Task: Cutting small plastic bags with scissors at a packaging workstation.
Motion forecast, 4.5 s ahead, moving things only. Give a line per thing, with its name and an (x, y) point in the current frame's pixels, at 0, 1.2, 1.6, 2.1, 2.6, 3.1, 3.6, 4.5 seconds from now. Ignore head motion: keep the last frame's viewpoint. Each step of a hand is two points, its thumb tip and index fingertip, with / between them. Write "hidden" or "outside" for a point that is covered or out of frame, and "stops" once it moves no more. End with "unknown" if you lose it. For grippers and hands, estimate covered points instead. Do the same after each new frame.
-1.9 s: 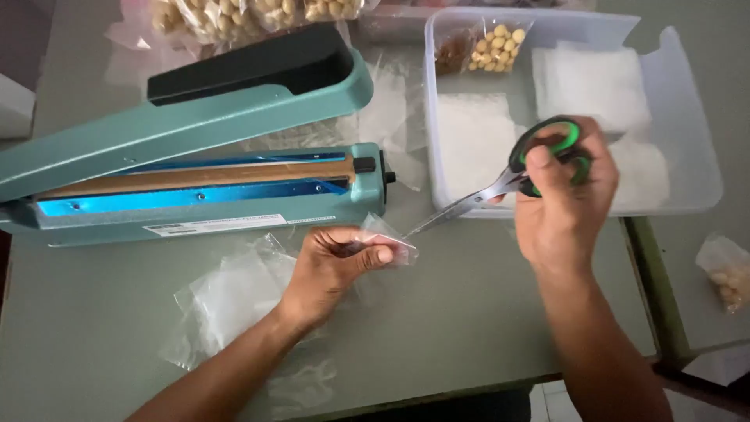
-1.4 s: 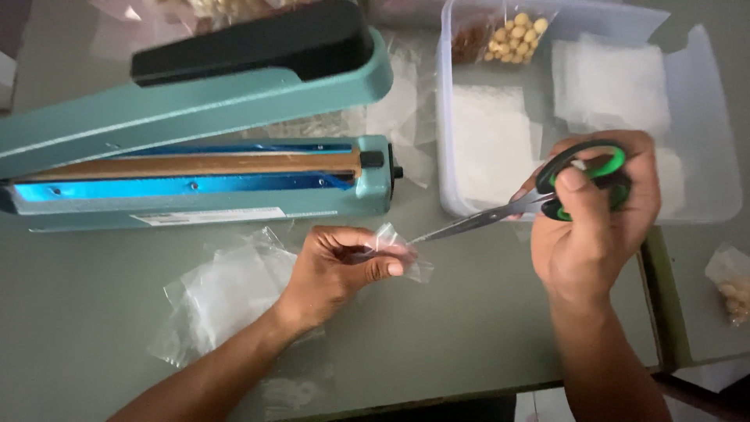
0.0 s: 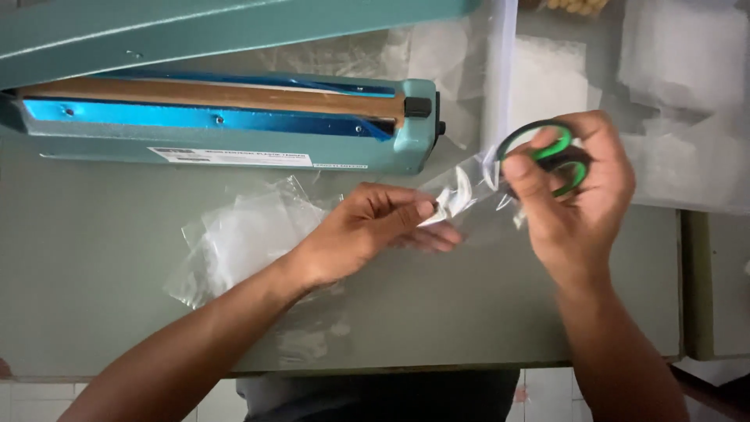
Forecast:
scissors with green and black handles: (516, 178) (593, 249) (592, 281) outside outside hidden hidden hidden
small clear plastic bag: (459, 195) (473, 205) (471, 199) outside outside hidden hidden hidden
small clear plastic bag: hidden outside outside outside outside outside outside (696, 109)
left hand: (430, 208)/(456, 219) (423, 203)/(443, 201) (419, 216)/(425, 191) (440, 225)/(448, 212) (442, 235)/(451, 232) (474, 371)/(511, 311) (567, 288)/(575, 268) (656, 100)/(654, 101)
right hand: (511, 159)/(537, 149) (599, 184)/(556, 185) (562, 232)/(500, 190) outside outside outside outside (749, 145)/outside

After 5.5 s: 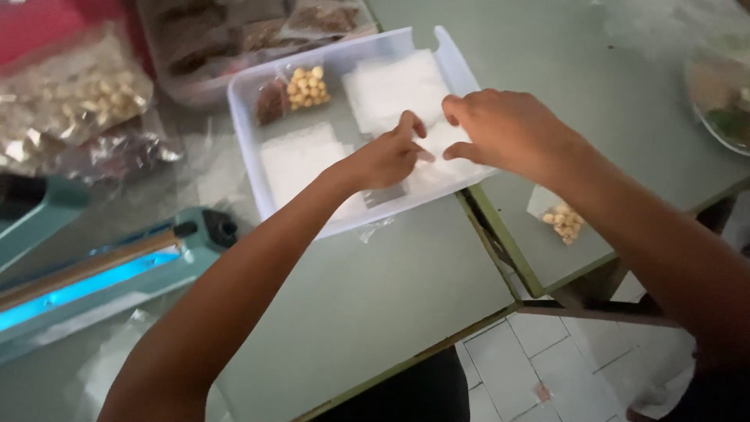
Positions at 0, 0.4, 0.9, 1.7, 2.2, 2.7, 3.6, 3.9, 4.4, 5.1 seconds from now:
scissors with green and black handles: hidden hidden hidden hidden hidden (363, 186) (249, 309) (235, 293) (299, 221) (268, 234)
small clear plastic bag: hidden hidden hidden hidden hidden hidden (162, 344) (181, 321) (217, 304) (218, 295)
left hand: (410, 156)/(417, 140) (368, 236)/(383, 203) (171, 391)/(82, 365) (168, 373)/(117, 352) (113, 384)/(99, 367) (97, 378)/(98, 373) outside/(138, 297) (221, 326)/(215, 308) (220, 311)/(229, 297) (228, 320)/(221, 312)
right hand: (454, 152)/(453, 122) (454, 166)/(450, 166) (482, 144)/(476, 141) (483, 133)/(476, 116) (462, 113)/(448, 93) (316, 105)/(328, 102) (194, 332)/(197, 331) (174, 330)/(180, 305) (327, 152)/(332, 161) (310, 190)/(308, 187)

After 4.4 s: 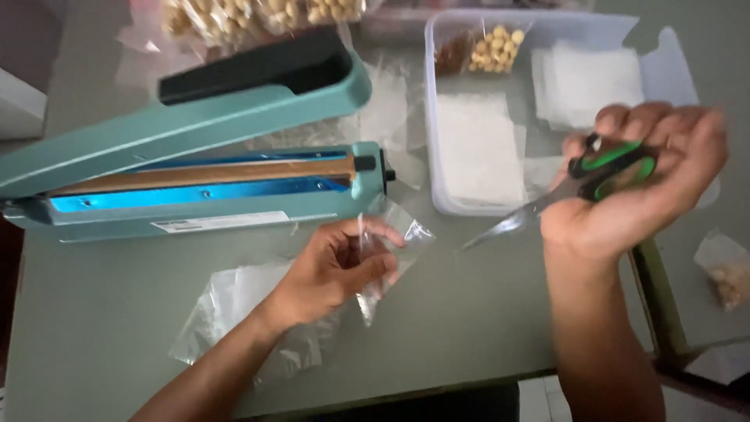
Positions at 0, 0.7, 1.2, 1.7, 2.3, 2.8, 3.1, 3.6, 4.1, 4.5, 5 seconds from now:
scissors with green and black handles: (560, 193) (536, 197) (454, 208) (468, 180) (471, 184) (380, 227) (392, 229) (480, 177) (474, 351) (608, 270) outside
small clear plastic bag: (389, 252) (395, 243) (378, 257) (383, 257) (402, 248) (377, 267) (379, 258) (402, 247) (416, 259) (629, 204) (709, 191)
left hand: (394, 260)/(401, 249) (400, 273)/(394, 262) (405, 293)/(414, 264) (385, 251)/(394, 220) (389, 251)/(387, 245) (388, 251)/(395, 248) (381, 237)/(386, 243) (381, 249)/(388, 234) (392, 267)/(385, 205) (382, 252)/(374, 196) (392, 261)/(391, 221)
right hand: (713, 124)/(650, 137) (682, 164)/(630, 159) (472, 176)/(509, 154) (489, 145)/(534, 108) (488, 143)/(523, 113) (387, 199)/(383, 182) (404, 190)/(394, 172) (516, 143)/(517, 113) (447, 305)/(410, 283) (597, 234)/(594, 176) (736, 220)/(715, 162)

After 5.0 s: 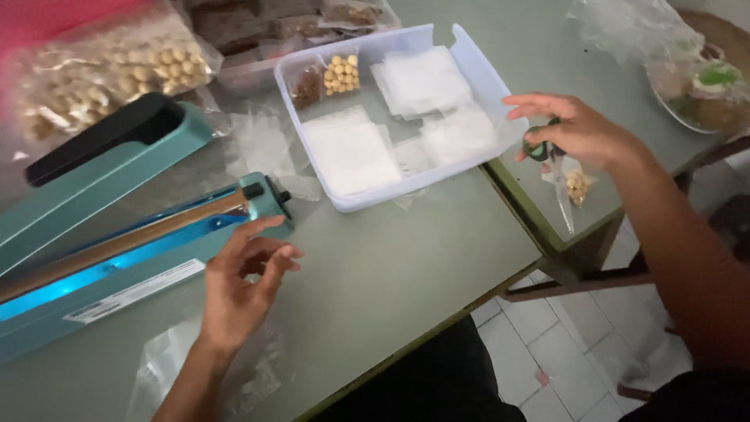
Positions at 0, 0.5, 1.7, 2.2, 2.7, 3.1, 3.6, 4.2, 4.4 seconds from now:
scissors with green and black handles: (554, 168) (624, 217) (384, 316) (404, 222) outside (364, 8) (329, 210) (323, 205) (324, 205)
small packet of nuts: (574, 184) (565, 179) (326, 273) (346, 222) outside outside hidden hidden hidden
left hand: (290, 251)/(283, 223) (290, 248)/(292, 240) (307, 251)/(311, 253) (305, 327)/(256, 243) outside/(187, 418) (187, 421)/(178, 413) (209, 351)/(176, 340) (236, 363)/(217, 342) (238, 373)/(236, 370)
right hand: (530, 136)/(504, 103) (559, 198)/(580, 181) (324, 291)/(326, 307) (343, 217)/(340, 220) outside outside (336, 202)/(302, 157) (326, 187)/(297, 143) (329, 185)/(297, 136)

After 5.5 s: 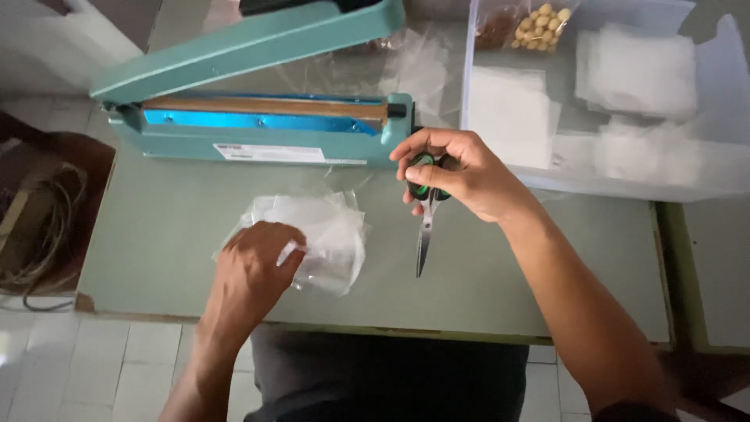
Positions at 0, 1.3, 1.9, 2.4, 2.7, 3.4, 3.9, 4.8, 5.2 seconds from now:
scissors with green and black handles: (429, 206) (427, 220) (468, 208) (479, 215) (489, 190) (517, 121) (530, 119) (418, 163) (426, 169)
small clear plastic bag: hidden (365, 214) (396, 179) (393, 193) (422, 197) (407, 191) (414, 194) (392, 202) (400, 218)
small clear plastic bag: hidden hidden (274, 193) (344, 176) (377, 168) (370, 174) (373, 175) (366, 167) (373, 180)
left hand: (297, 245)/(303, 244) (348, 214)/(355, 168) (300, 178)/(313, 179) (419, 198)/(381, 211) (413, 188)/(420, 184) (405, 202)/(405, 183) (407, 205)/(406, 185) (397, 175)/(419, 176) (400, 183)/(415, 180)
right hand: (407, 174)/(392, 160) (389, 186)/(385, 191) (428, 165)/(431, 177) (422, 187)/(422, 197) (463, 137)/(450, 144) (582, 55)/(562, 62) (613, 59)/(591, 63) (416, 133)/(422, 123) (432, 131)/(416, 138)

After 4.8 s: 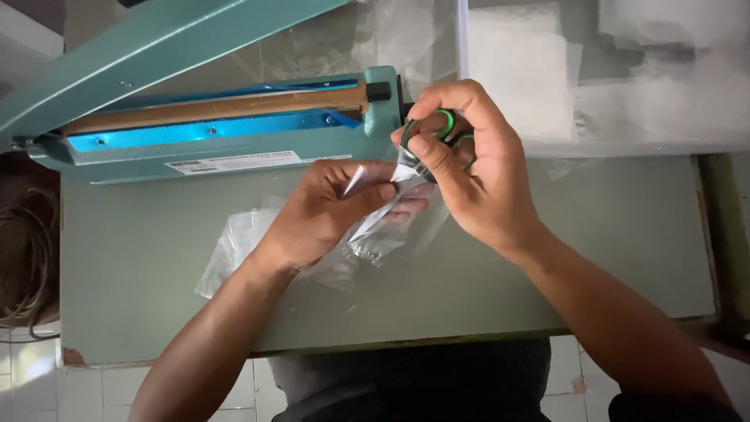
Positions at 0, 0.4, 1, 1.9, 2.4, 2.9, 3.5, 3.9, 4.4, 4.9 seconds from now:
scissors with green and black handles: (420, 173) (430, 176) (616, 88) (737, 176) outside (698, 131) (542, 102) (546, 108) (535, 112) (445, 160)
small clear plastic bag: (393, 223) (405, 236) (412, 207) outside outside hidden hidden hidden hidden hidden
small clear plastic bag: (354, 182) (365, 192) (363, 182) (360, 190) (373, 192) (388, 194) (397, 201) (365, 175) (388, 181) (395, 208)
left hand: (395, 188)/(422, 181) (399, 193)/(416, 182) (400, 186)/(415, 171) (400, 195)/(401, 202) (407, 209)/(390, 197) (401, 194)/(391, 201) (389, 188)/(387, 190) (366, 165)/(376, 181) (392, 194)/(373, 173) (394, 201)/(416, 207)
right hand: (413, 135)/(419, 119) (434, 129)/(412, 135) outside (749, 92)/(732, 71) outside/(735, 93) (723, 55)/(699, 33) (591, 23)/(602, 11) (605, 26)/(610, 21) (603, 37)/(615, 26) (457, 110)/(468, 98)

